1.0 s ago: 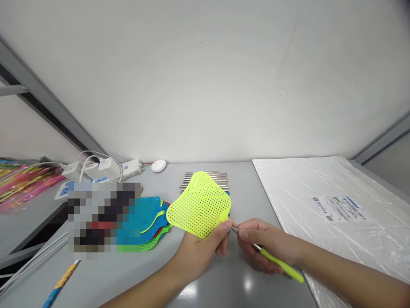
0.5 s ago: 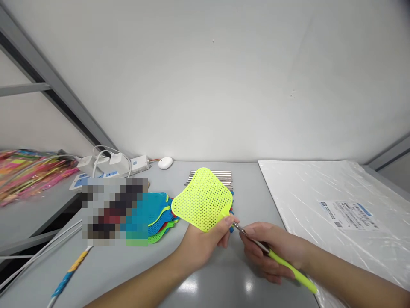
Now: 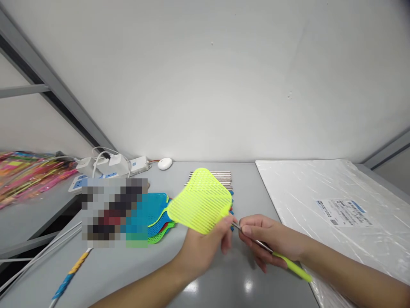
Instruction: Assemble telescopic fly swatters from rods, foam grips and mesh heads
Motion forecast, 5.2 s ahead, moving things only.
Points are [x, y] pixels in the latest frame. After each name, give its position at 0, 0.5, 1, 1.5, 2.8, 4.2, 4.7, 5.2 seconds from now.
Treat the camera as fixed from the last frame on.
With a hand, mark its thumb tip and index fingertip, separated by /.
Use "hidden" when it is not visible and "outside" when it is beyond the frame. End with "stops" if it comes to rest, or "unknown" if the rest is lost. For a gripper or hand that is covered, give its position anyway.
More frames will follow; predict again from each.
neon yellow mesh swatter head: [201, 201] [190, 182] [195, 188] [190, 195] [182, 197] [194, 188] [194, 192] [199, 196]
telescopic rod with yellow grip: [272, 252] [232, 212] [237, 212] [228, 210] [231, 213] [253, 231] [235, 218] [241, 221]
left hand: [223, 208]/[226, 223] [217, 198]/[229, 198] [219, 202]/[233, 202] [219, 210]/[234, 202] [209, 201]/[225, 206] [224, 208]/[227, 206] [225, 209]/[227, 205] [229, 212]/[232, 208]
right hand: [243, 230]/[252, 249] [235, 215]/[250, 231] [241, 224]/[248, 236] [231, 220]/[235, 232] [236, 220]/[239, 233] [240, 216]/[247, 239] [234, 221]/[248, 236] [231, 222]/[236, 231]

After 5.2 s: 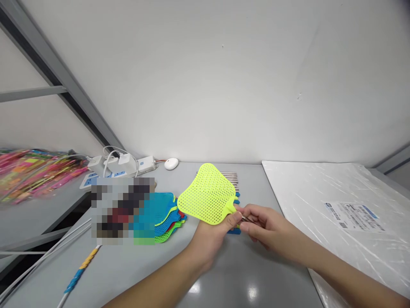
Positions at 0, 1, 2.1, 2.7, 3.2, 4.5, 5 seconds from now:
neon yellow mesh swatter head: [207, 195] [197, 190] [115, 245] outside [134, 283] outside outside
telescopic rod with yellow grip: [250, 221] [242, 216] [263, 251] outside [269, 281] [230, 276] [254, 282]
left hand: [237, 212]/[240, 207] [239, 211]/[244, 218] [181, 252]/[196, 242] outside/[173, 285] [162, 274]/[192, 266] [60, 271]/[84, 286] [196, 281]/[226, 275]
right hand: [240, 221]/[244, 231] [242, 218]/[245, 235] [268, 252]/[256, 243] outside/[268, 307] [268, 274]/[266, 284] [272, 271]/[281, 271] [286, 286]/[295, 282]

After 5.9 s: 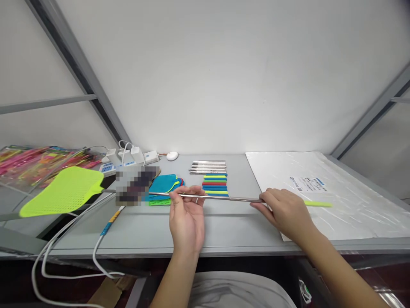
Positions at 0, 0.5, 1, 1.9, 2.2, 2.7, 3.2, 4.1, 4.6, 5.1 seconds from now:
neon yellow mesh swatter head: [64, 191] [32, 179] [39, 174] [73, 152] [73, 166] [76, 164] [100, 178] [157, 184] [144, 179] [177, 182]
telescopic rod with yellow grip: [219, 198] [200, 199] [180, 191] [210, 188] [207, 188] [209, 192] [225, 193] [251, 199] [239, 192] [255, 197]
left hand: [173, 193]/[189, 193] [166, 193]/[181, 201] [191, 187]/[203, 186] [232, 188]/[244, 192] [214, 186]/[226, 188] [243, 196]/[252, 194] [154, 180]/[171, 177] [158, 193]/[174, 178] [145, 183]/[153, 175] [185, 185]/[192, 180]
right hand: [254, 202]/[266, 207] [259, 205]/[270, 210] [281, 198]/[293, 202] [267, 202]/[277, 208] [275, 202]/[285, 203] [265, 204]/[275, 214] [273, 202]/[282, 205] [264, 204]/[274, 205] [274, 202]/[289, 208] [274, 206]/[293, 212]

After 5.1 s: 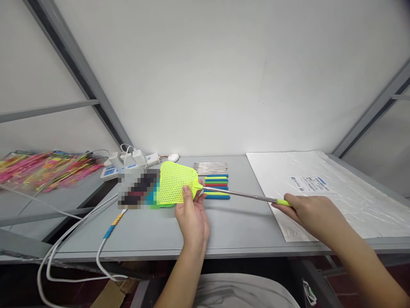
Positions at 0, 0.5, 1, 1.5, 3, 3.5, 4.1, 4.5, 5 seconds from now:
neon yellow mesh swatter head: [178, 184] [202, 186] [204, 175] [237, 151] [240, 165] stops
telescopic rod with yellow grip: [256, 198] [251, 204] [243, 218] [259, 200] [252, 200] [236, 180] stops
steel telescopic rod: hidden hidden hidden hidden [209, 163] [209, 163] [208, 162] [209, 152] [221, 184]
left hand: [187, 186]/[193, 182] [216, 192]/[223, 189] [215, 189]/[221, 188] [234, 195]/[238, 191] [220, 202]/[217, 187] [210, 202]/[212, 197] [215, 201]/[219, 197] stops
right hand: [276, 207]/[295, 212] [252, 209]/[268, 216] [246, 216]/[253, 235] [258, 194]/[250, 204] [244, 179]/[249, 180] [217, 160]/[217, 164] [211, 163]/[213, 165] [217, 157]/[217, 157] [224, 189]/[227, 193]

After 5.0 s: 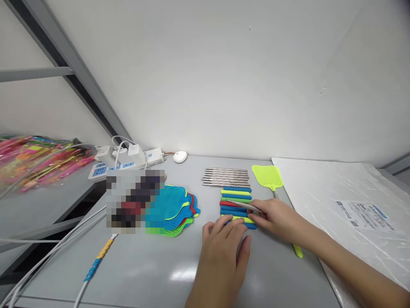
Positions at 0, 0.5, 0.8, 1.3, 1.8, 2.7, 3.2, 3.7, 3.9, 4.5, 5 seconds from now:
steel telescopic rod: [245, 205] [246, 213] [244, 209] [247, 219] [251, 214] [265, 197] [252, 238] [244, 230] [242, 224] [285, 213] [288, 214]
blue foam grip: [233, 209] [233, 209] [233, 209] [237, 214] [245, 214] [257, 197] [239, 240] [204, 249] [209, 256] [255, 257] [256, 258]
blue foam grip: [233, 213] [233, 213] [233, 213] [248, 227] [247, 220] [259, 201] [254, 248] [238, 239] [236, 234] [240, 238] [240, 238]
neon yellow foam grip: [242, 220] [244, 227] [247, 231] [246, 232] [249, 230] [240, 211] [235, 214] stops
blue foam grip: [247, 226] [251, 245] [249, 240] [250, 240] [252, 237] [243, 216] [240, 219] stops
left hand: [245, 238]/[251, 234] [247, 244]/[251, 235] [244, 245]/[250, 238] [242, 242]/[248, 236] [244, 237]/[253, 228] [236, 217]/[232, 209] [244, 236]/[247, 223] [203, 246]/[204, 238] [199, 247]/[208, 243] [269, 260]/[266, 273] [270, 262]/[270, 274]
right hand: [251, 213]/[254, 219] [254, 222]/[256, 221] [252, 220]/[250, 211] [260, 224]/[259, 224] [260, 227]/[256, 222] [267, 207]/[274, 215] [261, 266]/[244, 256] [251, 247]/[258, 250] [251, 236]/[251, 236] [285, 204]/[271, 223] [287, 206]/[276, 224]

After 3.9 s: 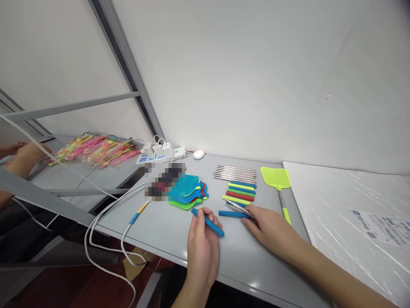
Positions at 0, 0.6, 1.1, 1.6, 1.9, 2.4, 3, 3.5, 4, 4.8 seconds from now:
steel telescopic rod: [240, 209] [273, 196] [275, 197] [277, 192] [268, 209] [241, 258] [256, 247] [225, 222] [144, 203] [191, 204]
blue foam grip: [209, 223] [244, 230] [247, 232] [245, 229] [227, 239] [215, 269] [210, 267] [210, 248] [154, 226] hidden
blue mesh swatter head: [184, 187] [184, 187] [184, 187] [184, 187] [184, 187] [184, 187] [184, 187] [184, 187] [179, 188] [234, 171]
left hand: [201, 210]/[208, 210] [253, 229]/[251, 242] [255, 232]/[255, 245] [256, 227]/[260, 232] [244, 236]/[255, 227] [198, 235]/[224, 224] [171, 220]/[216, 225] [208, 222]/[219, 232] [143, 212]/[160, 219] [188, 215]/[198, 228]
right hand: [246, 218]/[248, 220] [272, 188]/[261, 205] [272, 188]/[264, 205] [271, 185]/[266, 200] [249, 215]/[244, 225] [287, 195]/[275, 226] [275, 210]/[258, 239] [229, 188]/[224, 207] [171, 206]/[178, 187] [237, 178]/[238, 178]

